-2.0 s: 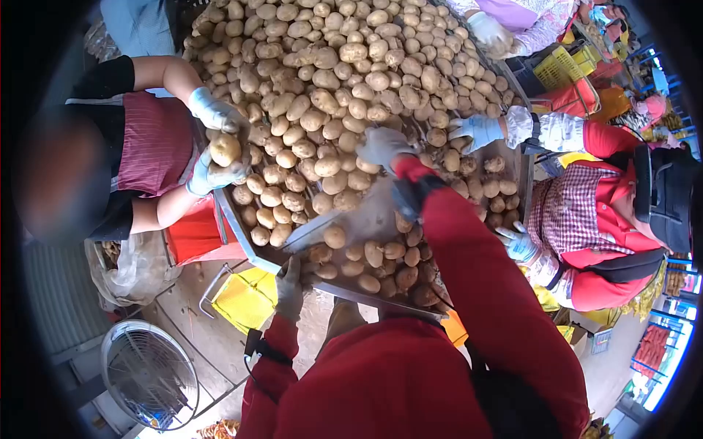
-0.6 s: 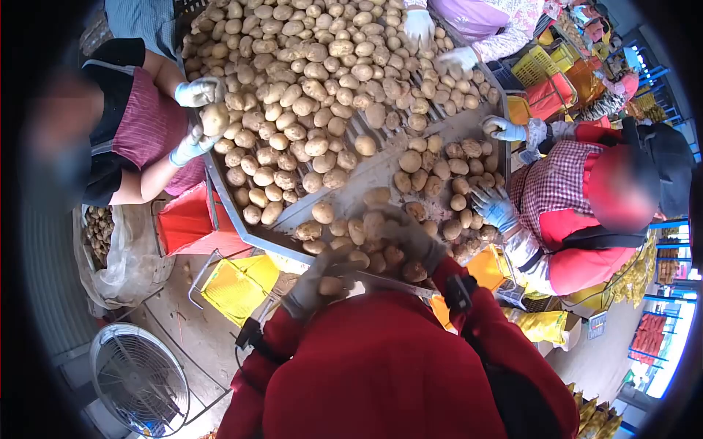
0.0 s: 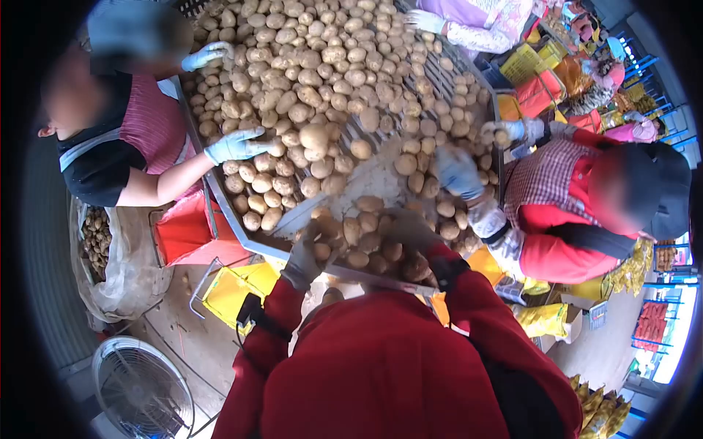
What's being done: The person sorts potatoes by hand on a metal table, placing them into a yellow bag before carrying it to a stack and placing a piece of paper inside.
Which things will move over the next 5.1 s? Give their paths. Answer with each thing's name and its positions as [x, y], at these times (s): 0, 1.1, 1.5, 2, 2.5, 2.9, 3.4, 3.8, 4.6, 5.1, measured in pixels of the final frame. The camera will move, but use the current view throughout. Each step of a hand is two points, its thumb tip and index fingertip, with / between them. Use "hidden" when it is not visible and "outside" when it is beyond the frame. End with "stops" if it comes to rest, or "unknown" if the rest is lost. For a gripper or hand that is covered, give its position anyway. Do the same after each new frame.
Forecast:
handful of small potatoes: [320, 251] [182, 246] hidden hidden hidden hidden hidden hidden hidden hidden
left hand: [332, 239]/[326, 229] [176, 258]/[182, 247] [293, 247]/[295, 238] [317, 235]/[303, 217] [349, 209]/[344, 195] [316, 234]/[314, 229] [315, 232]/[313, 227] [315, 235]/[312, 230] stops
right hand: [383, 236]/[381, 220] [329, 278]/[324, 259] [338, 273]/[325, 253] [451, 272]/[453, 262] [353, 264]/[340, 253] [415, 276]/[412, 260] [419, 246]/[416, 230] [433, 234]/[433, 227] [441, 256]/[443, 242] [421, 270]/[423, 264]

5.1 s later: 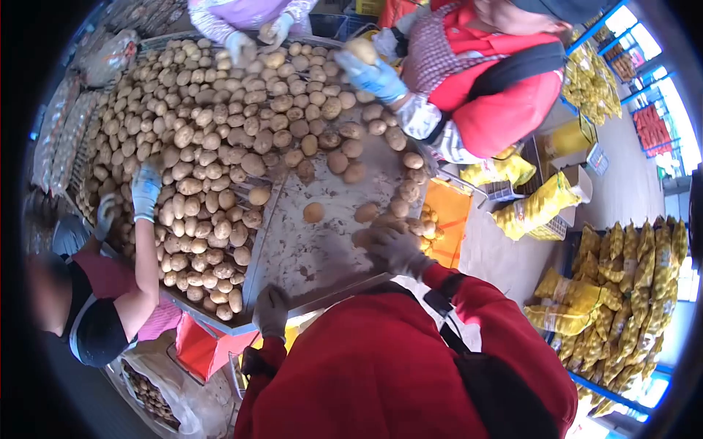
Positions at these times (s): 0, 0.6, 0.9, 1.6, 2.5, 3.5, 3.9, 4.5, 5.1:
left hand: [274, 291]/[272, 286] [271, 289]/[270, 288] [248, 262]/[245, 256] [248, 145]/[241, 134] [245, 212]/[231, 202] [278, 247]/[261, 239] [217, 265]/[199, 268] [202, 211]/[196, 208] [237, 225]/[228, 223]
right hand: [377, 259]/[375, 252] [338, 140]/[337, 119] [297, 187]/[290, 173] [320, 201]/[312, 187] [318, 200]/[317, 179] [332, 225]/[323, 205] [340, 225]/[331, 205] [339, 218]/[329, 202] [335, 217]/[323, 197]

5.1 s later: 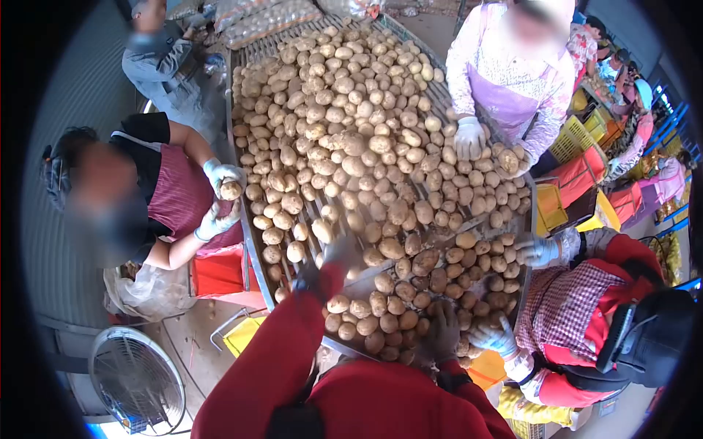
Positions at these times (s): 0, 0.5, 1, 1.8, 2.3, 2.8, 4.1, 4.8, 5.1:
left hand: [359, 252]/[351, 240] [410, 225]/[398, 199] [415, 215]/[413, 195] [395, 272]/[391, 246] [308, 322]/[303, 303] [306, 302]/[306, 291] [308, 306]/[307, 289] [382, 341]/[391, 321] [404, 276]/[402, 245]
right hand: [432, 322]/[439, 304] [433, 322]/[437, 306] [427, 324]/[435, 307] [428, 324]/[435, 308] [423, 324]/[431, 307] [402, 369]/[399, 352] [356, 342]/[351, 330] [425, 372]/[431, 359] [418, 373]/[426, 357]

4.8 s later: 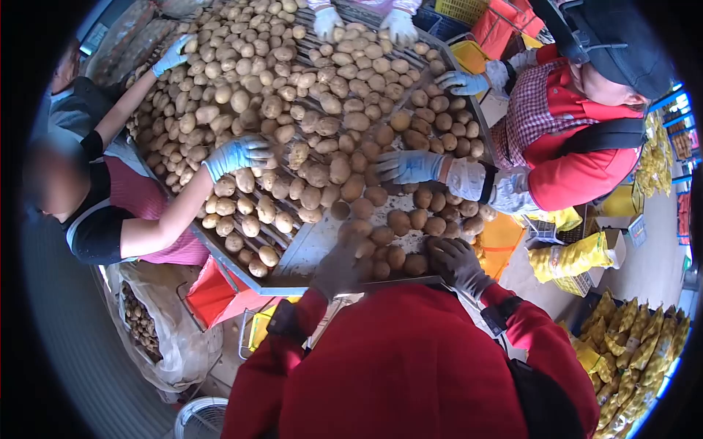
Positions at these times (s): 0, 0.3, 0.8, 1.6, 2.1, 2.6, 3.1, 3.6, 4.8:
handful of small potatoes: hidden hidden hidden hidden hidden hidden [323, 277] [302, 326] hidden
left hand: [366, 255]/[362, 230] [349, 179]/[332, 154] [327, 233]/[319, 214] [293, 254]/[290, 247] [292, 261]/[288, 252] [292, 262]/[288, 253] [314, 266]/[316, 258] [284, 315]/[292, 304] [309, 289]/[305, 276]
right hand: [435, 267]/[431, 249] [432, 274]/[428, 252] [376, 279]/[360, 269] [436, 236]/[434, 227] [390, 202]/[394, 181] [406, 175]/[415, 163] [338, 217]/[325, 197] [310, 210]/[307, 192] [377, 294]/[356, 284]

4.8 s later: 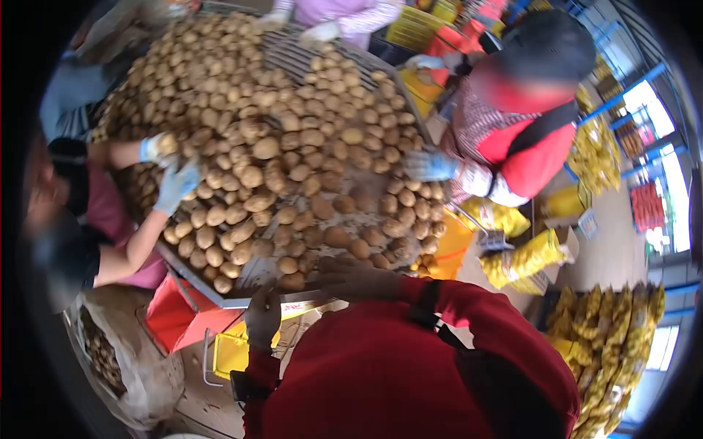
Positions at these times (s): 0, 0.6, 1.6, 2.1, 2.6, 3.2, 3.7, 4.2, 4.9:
large pale potato: hidden hidden hidden [270, 249] [244, 371] [106, 364] hidden hidden hidden
large brown potato: hidden hidden hidden hidden hidden [258, 231] [252, 217] [246, 203] [273, 231]
left hand: [275, 295]/[270, 283] [343, 262]/[337, 237] [308, 276]/[293, 258] [261, 280]/[276, 266] [235, 358]/[245, 351] [126, 378]/[131, 371] [297, 243]/[289, 221] [255, 222]/[240, 216] [253, 241]/[270, 251]
right hand: [343, 295]/[321, 285] [394, 256]/[389, 243] [255, 162]/[253, 145] [297, 245]/[277, 228] [263, 297]/[260, 296] [321, 316]/[314, 300] [354, 279]/[356, 270] [356, 261]/[355, 256] [282, 250]/[274, 231]

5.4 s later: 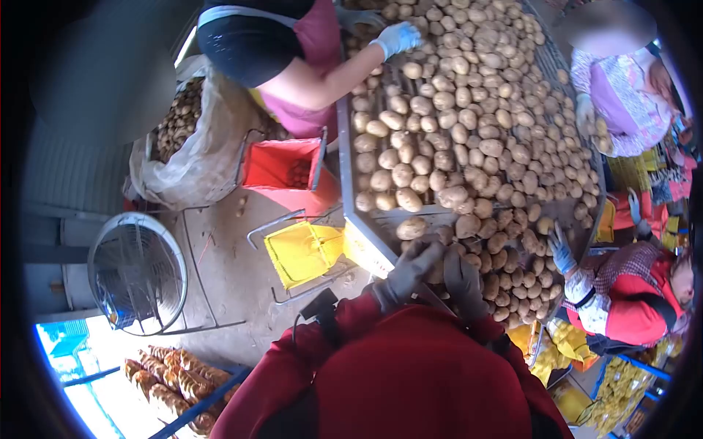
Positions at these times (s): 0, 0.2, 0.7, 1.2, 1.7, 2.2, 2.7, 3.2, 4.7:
large brown potato: [433, 269] [355, 257] hidden hidden hidden hidden hidden hidden hidden
large brown potato: hidden hidden [440, 223] [473, 245] hidden hidden hidden hidden hidden
oval tan potato: [409, 200] [409, 200] [409, 200] [409, 200] [409, 200] [429, 204] [458, 244] [367, 272] hidden
large oblong potato: [411, 228] [411, 228] [411, 228] [411, 228] [411, 228] [411, 228] [411, 228] [411, 228] [456, 240]
left hand: [434, 251]/[439, 240] [362, 253]/[364, 246] [439, 238]/[439, 219] [466, 256]/[475, 226] [310, 249]/[300, 224] [439, 200]/[435, 201] [450, 229]/[458, 257] [376, 272]/[374, 260] [433, 245]/[433, 233]
right hand: [436, 267]/[443, 249] [417, 270]/[423, 257] [458, 293]/[461, 286] [488, 258]/[493, 234] [476, 279]/[476, 274] [480, 285]/[479, 273] [461, 253]/[466, 230] [420, 245]/[419, 240] [461, 250]/[471, 209]

